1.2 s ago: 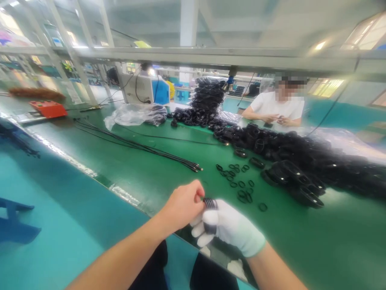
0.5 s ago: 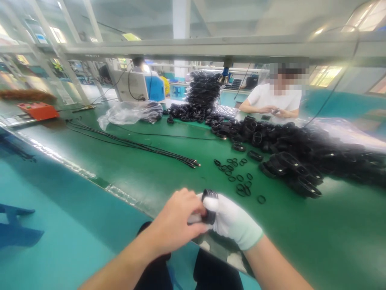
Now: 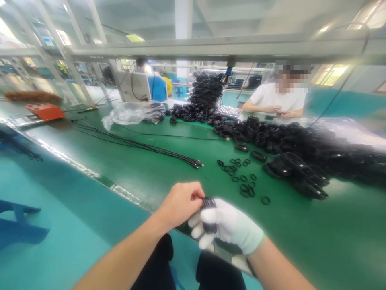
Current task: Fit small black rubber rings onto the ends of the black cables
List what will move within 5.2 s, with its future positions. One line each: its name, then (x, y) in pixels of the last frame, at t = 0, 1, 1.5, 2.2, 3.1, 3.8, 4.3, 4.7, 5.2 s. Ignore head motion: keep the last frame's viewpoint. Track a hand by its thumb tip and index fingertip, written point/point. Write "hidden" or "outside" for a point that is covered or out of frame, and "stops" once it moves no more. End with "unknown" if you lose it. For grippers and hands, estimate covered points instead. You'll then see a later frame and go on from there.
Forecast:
coiled black cable: (209, 214) (229, 202) (241, 187) (235, 198) (219, 202) (235, 201) (224, 198) (220, 199) (211, 191)
left hand: (199, 201)/(204, 202) (212, 172)/(213, 174) (221, 169)/(219, 172) (210, 191)/(209, 196) (219, 221)/(223, 199) (217, 195)/(219, 199) (214, 189)/(229, 191) (211, 188)/(223, 186) (204, 187)/(210, 181)
right hand: (202, 216)/(194, 215) (221, 212)/(210, 198) (229, 183)/(227, 178) (240, 211)/(225, 196) (210, 208)/(210, 182) (239, 218)/(220, 193) (219, 207)/(217, 208) (225, 190)/(211, 193) (210, 195)/(207, 184)

